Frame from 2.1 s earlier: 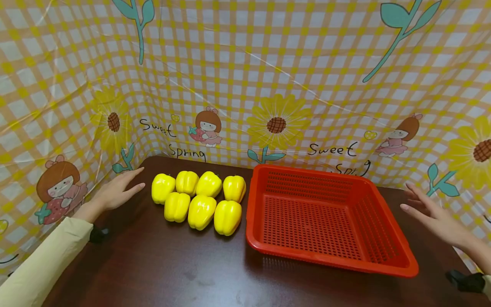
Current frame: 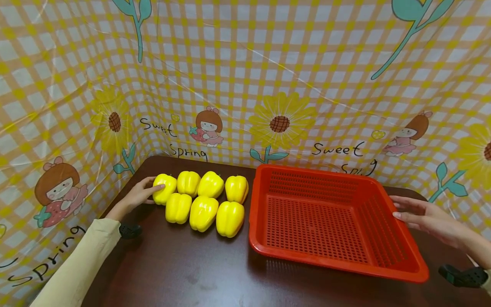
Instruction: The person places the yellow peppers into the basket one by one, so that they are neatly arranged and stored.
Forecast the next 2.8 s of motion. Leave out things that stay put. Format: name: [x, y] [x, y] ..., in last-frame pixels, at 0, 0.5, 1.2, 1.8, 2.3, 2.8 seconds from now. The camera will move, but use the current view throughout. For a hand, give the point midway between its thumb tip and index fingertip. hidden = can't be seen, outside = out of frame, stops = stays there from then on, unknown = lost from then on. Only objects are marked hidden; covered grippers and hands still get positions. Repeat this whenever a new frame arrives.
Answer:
yellow bell pepper: [164, 189] [164, 189] [162, 190] [160, 193] [156, 193] [152, 187]
left hand: [176, 180] [177, 180] [176, 180] [175, 182] [170, 182] [165, 175]

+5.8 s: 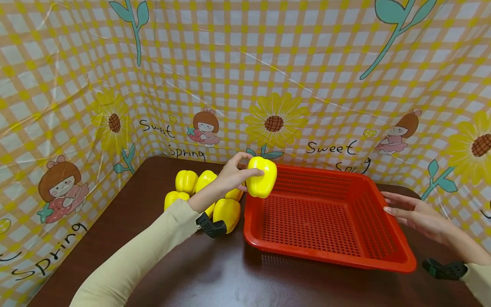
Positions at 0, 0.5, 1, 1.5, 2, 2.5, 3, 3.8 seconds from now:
yellow bell pepper: [261, 177] [282, 178] [301, 180] [315, 182] [329, 186] [335, 194] [339, 198] [341, 201]
left hand: [271, 164] [292, 167] [311, 168] [324, 169] [337, 174] [343, 183] [350, 190] [350, 192]

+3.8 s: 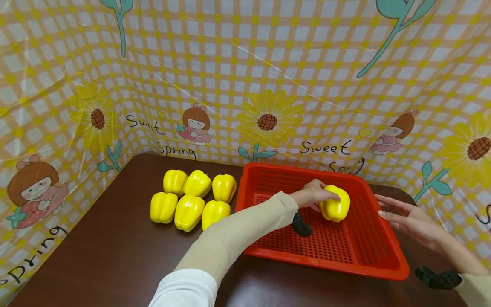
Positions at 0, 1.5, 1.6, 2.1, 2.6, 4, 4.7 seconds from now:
left hand: [344, 194] [346, 202] [346, 202] [345, 196] [344, 189] [311, 167] [286, 164]

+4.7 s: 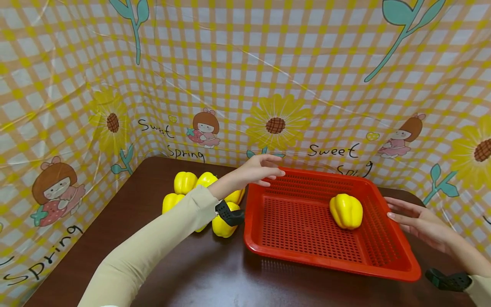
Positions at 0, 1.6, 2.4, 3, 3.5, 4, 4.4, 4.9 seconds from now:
left hand: [295, 166] [219, 161] [190, 170] [181, 186] [184, 193] [186, 197] [188, 200] [187, 201]

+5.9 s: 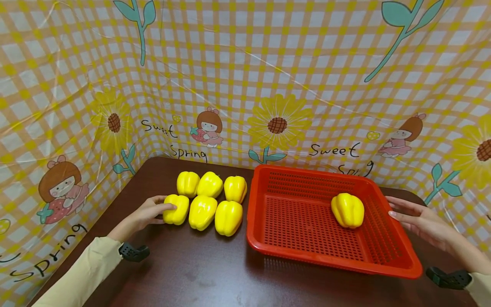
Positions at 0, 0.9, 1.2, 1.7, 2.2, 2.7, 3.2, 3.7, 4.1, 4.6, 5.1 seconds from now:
yellow bell pepper: [176, 210] [173, 210] [172, 207] [170, 197] [183, 192] [200, 187] [220, 184] [239, 184] [257, 185] [278, 186] [298, 189]
left hand: [189, 202] [187, 202] [184, 199] [183, 189] [195, 184] [211, 179] [232, 175] [251, 175] [268, 176] [288, 178] [310, 182]

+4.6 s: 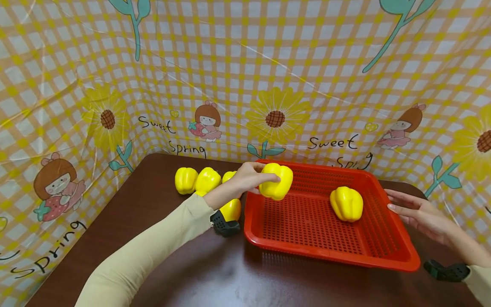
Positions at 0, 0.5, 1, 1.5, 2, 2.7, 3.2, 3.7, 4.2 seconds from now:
yellow bell pepper: [276, 181] [296, 183] [310, 190] [320, 194] [317, 197] [316, 199] [317, 200] [321, 199] [322, 201]
left hand: [286, 173] [309, 176] [322, 183] [330, 187] [329, 191] stops

